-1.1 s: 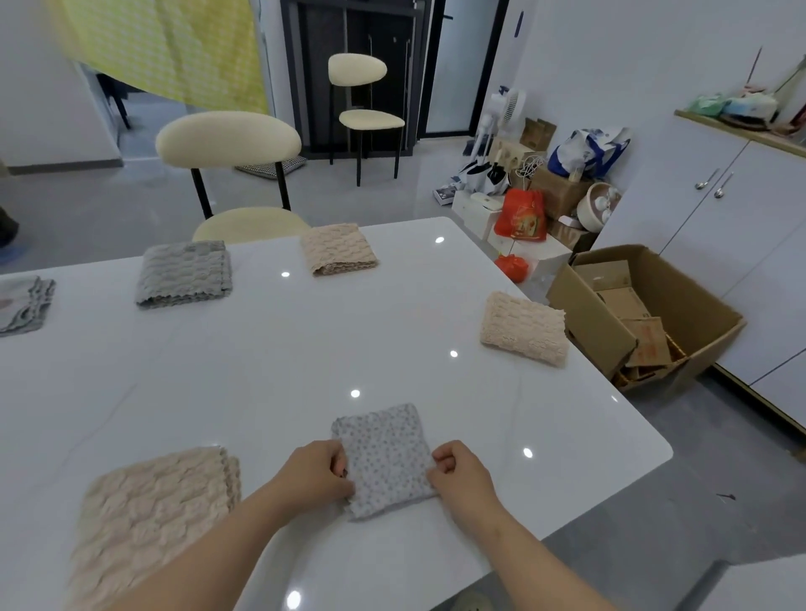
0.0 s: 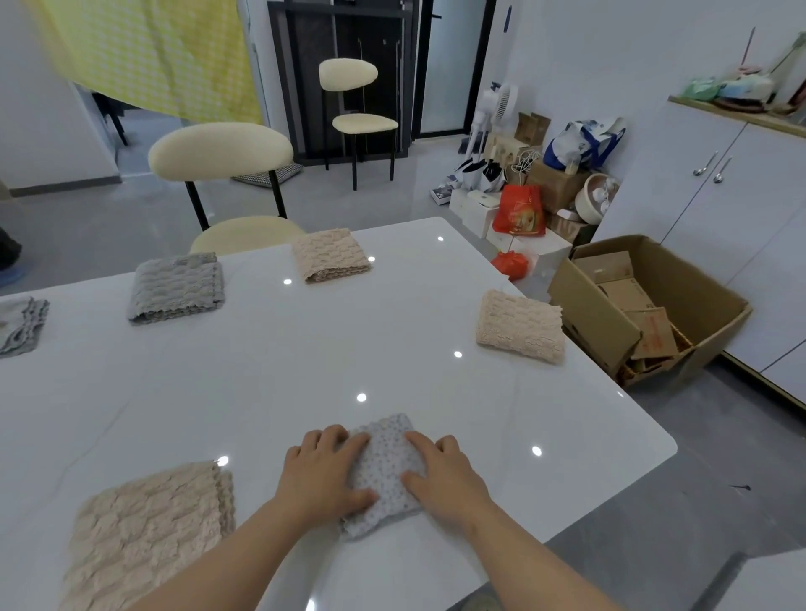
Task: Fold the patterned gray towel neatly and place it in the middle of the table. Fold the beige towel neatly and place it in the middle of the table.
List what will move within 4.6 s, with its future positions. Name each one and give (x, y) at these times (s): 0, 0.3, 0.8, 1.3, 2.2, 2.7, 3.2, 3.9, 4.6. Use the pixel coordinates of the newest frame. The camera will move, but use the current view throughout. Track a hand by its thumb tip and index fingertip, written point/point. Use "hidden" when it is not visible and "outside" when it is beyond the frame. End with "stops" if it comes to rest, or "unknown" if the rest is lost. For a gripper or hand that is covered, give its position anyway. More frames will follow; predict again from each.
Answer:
patterned gray towel: (380, 475) (387, 472) (403, 471) (405, 446) stops
beige textured towel: (520, 326) (520, 326) (520, 326) (520, 326) (540, 319) (514, 302) (496, 300) (469, 301) (478, 306)
left hand: (378, 488)/(369, 424) (388, 478)/(381, 418) (402, 458)/(395, 415) (512, 366)/(510, 355) (556, 324)/(508, 326) (515, 309)/(517, 314) (493, 296)/(477, 307) (491, 313)/(483, 313) (501, 318)/(489, 310)
right hand: (400, 465)/(405, 423) (415, 453)/(420, 441) (441, 440)/(444, 449) (557, 390)/(556, 397) (580, 329)/(569, 336) (536, 285)/(526, 275) (511, 284)/(475, 277) (472, 278)/(475, 271) (483, 281)/(484, 274)

